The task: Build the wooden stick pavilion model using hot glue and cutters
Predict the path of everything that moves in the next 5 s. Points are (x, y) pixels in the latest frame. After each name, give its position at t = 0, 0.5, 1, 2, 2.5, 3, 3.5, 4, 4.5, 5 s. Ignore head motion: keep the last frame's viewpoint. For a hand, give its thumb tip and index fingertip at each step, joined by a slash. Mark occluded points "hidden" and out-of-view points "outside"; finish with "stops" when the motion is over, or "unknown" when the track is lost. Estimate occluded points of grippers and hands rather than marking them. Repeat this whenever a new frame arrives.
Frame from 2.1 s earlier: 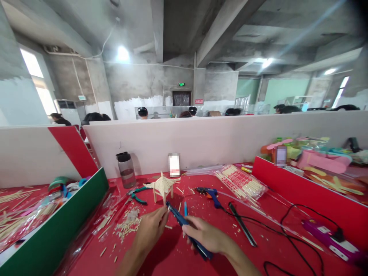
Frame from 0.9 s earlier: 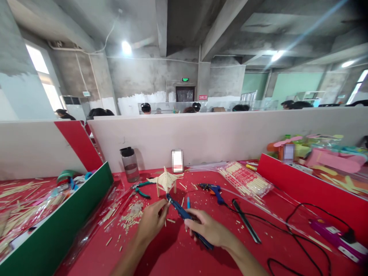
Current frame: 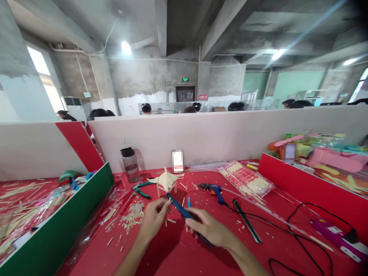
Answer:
blue ratchet cutter: (187, 215) (183, 214) (180, 213) (182, 204) (201, 200) (210, 207) stops
short wooden stick piece: (169, 200) (168, 200) (167, 201) (169, 200) (174, 205) (178, 210) (183, 215) (182, 217) (181, 215) (179, 214)
left hand: (171, 201)/(170, 213) (170, 200)/(169, 214) (170, 202)/(167, 215) (169, 205)/(169, 214) (174, 211)/(175, 214) unknown
right hand: (186, 220)/(181, 214) (185, 219)/(179, 213) (183, 217)/(177, 219) (187, 210)/(181, 208) (205, 207)/(207, 194) (190, 215)/(186, 206) (185, 212)/(184, 217) (184, 215)/(183, 219) (185, 213)/(183, 216) (183, 215)/(180, 217)

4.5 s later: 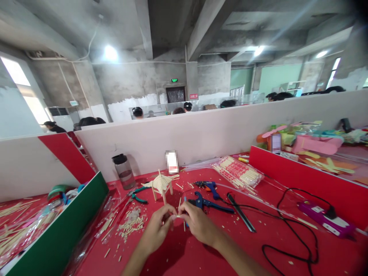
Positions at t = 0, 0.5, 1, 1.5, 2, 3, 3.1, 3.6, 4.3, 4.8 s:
short wooden stick piece: (177, 216) (175, 215) (172, 203) (164, 190) stops
left hand: (176, 216)/(176, 219) (174, 214)/(174, 219) (167, 202)/(170, 203) (158, 186)/(162, 185) (158, 190)/(163, 187) (158, 190)/(162, 187) (158, 189)/(162, 187) (158, 190)/(162, 187) (158, 190)/(163, 188) (154, 196)/(166, 191)
right hand: (181, 214)/(179, 217) (179, 216)/(177, 218) (176, 204)/(173, 206) (168, 191)/(168, 192) (166, 192)/(166, 196) (166, 191)/(166, 194) (166, 191)/(166, 194) (165, 191)/(165, 194) (165, 192)/(168, 192) (164, 192)/(168, 192)

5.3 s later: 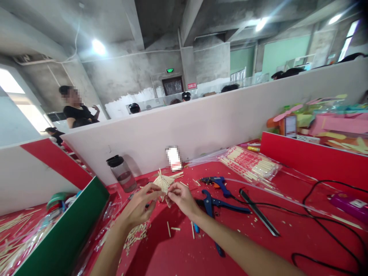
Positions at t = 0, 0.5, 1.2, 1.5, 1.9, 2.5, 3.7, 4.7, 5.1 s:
short wooden stick piece: (166, 194) (165, 193) (163, 193) (163, 193) (164, 193) (165, 194) (165, 192) (164, 202) (161, 200)
left hand: (154, 200)/(167, 194) (155, 200)/(167, 194) (157, 200)/(165, 192) (158, 200)/(166, 192) (158, 200)/(165, 195) (157, 199)/(165, 196) (158, 201)/(163, 190) (158, 202)/(163, 204) (156, 201)/(161, 203)
right hand: (167, 193)/(171, 192) (166, 193)/(171, 192) (165, 194)/(170, 193) (165, 194)/(171, 193) (165, 195)/(171, 192) (166, 194)/(171, 193) (166, 194)/(171, 195) (161, 202)/(172, 202) (160, 201)/(171, 200)

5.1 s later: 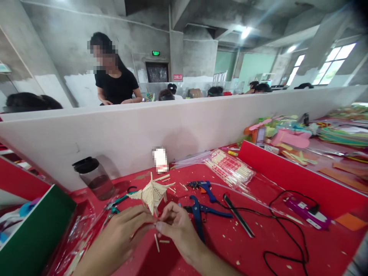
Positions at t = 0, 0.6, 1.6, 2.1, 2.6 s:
blue hot glue gun: (203, 186) (202, 186) (210, 163) (202, 175) (188, 197)
short wooden stick piece: (155, 223) (146, 216) hidden hidden hidden
left hand: (150, 225)/(155, 227) (142, 213)/(145, 219) (142, 222)/(144, 229) (142, 221)/(147, 226) (143, 223)/(148, 228)
right hand: (157, 226)/(166, 219) (203, 188)/(205, 187) (211, 172)/(210, 170) (199, 190)/(199, 189) (185, 201)/(187, 205)

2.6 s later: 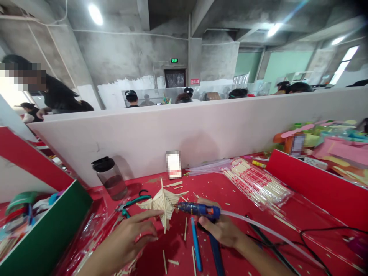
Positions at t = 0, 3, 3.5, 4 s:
blue hot glue gun: (203, 211) (202, 221) (203, 227) (204, 217)
left hand: (151, 234)/(155, 241) (249, 266)/(246, 255) (259, 270)/(259, 266) (174, 219)/(177, 222)

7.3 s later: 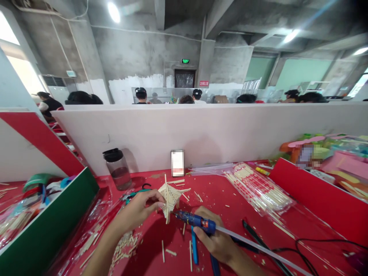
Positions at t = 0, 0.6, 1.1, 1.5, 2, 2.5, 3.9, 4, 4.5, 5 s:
blue hot glue gun: (198, 222) (198, 222) (202, 222) (201, 222) (200, 222) (201, 219) (219, 191) (220, 189) (213, 186) (205, 183)
right hand: (194, 225)/(199, 232) (193, 225)/(203, 234) (197, 226)/(203, 232) (196, 226)/(205, 233) (195, 225)/(205, 234) (199, 224)/(201, 225) (229, 186)/(223, 188) (223, 190)/(222, 190) (214, 194)/(213, 187) (211, 187)/(210, 187)

